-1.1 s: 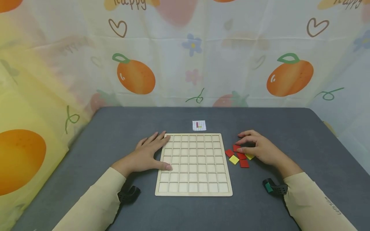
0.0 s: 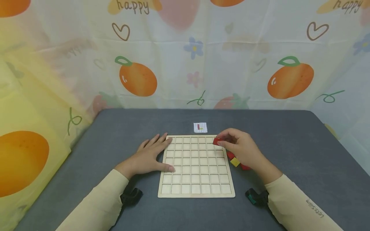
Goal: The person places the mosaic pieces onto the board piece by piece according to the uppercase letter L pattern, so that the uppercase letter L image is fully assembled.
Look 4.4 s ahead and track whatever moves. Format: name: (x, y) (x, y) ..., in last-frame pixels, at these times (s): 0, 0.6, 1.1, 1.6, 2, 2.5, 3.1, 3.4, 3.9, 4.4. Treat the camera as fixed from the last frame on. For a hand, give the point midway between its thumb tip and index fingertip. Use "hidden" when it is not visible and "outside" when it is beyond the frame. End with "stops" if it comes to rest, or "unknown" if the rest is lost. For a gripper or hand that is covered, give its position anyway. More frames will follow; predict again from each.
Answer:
red square tile: (217, 141) (192, 136) (187, 144) stops
right hand: (214, 141) (189, 136) (184, 142) (184, 147) (183, 140) (201, 129) (227, 131) (231, 134) (226, 148) (228, 155)

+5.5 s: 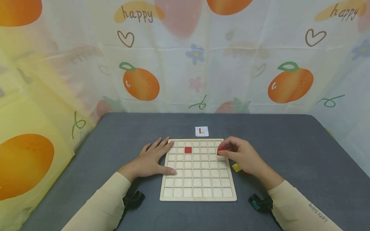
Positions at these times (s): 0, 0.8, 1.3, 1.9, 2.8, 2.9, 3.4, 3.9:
red square tile: (221, 151) (195, 147) (189, 153) (187, 157) stops
right hand: (216, 151) (192, 146) (186, 151) (185, 157) (205, 137) (210, 136) (237, 136) (240, 150)

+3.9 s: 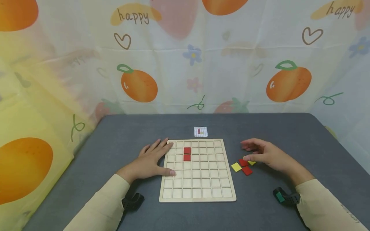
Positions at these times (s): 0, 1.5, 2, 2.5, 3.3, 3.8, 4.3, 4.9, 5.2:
red square tile: (243, 163) (228, 157) (207, 162) (190, 164) (187, 165) stops
right hand: (239, 150) (224, 157) (204, 161) (188, 162) (184, 166) (184, 157) (208, 148) (240, 143) (241, 151)

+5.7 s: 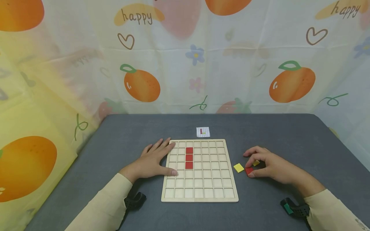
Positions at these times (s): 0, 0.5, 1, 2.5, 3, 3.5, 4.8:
red square tile: (250, 171) (250, 160) (242, 157) (189, 173) stops
right hand: (244, 171) (243, 161) (234, 159) (186, 171) (186, 174) (206, 155) (234, 167)

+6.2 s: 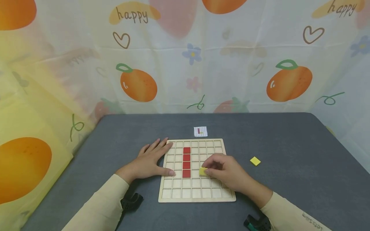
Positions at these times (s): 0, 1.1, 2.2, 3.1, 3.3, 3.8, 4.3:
yellow square tile: (203, 171) (195, 174) stops
yellow square tile: (255, 161) (255, 161) (255, 161) (254, 160) (256, 160) (243, 154) (214, 168)
right hand: (200, 169) (194, 168) (245, 140) (248, 160) (249, 159) (238, 153) (211, 166)

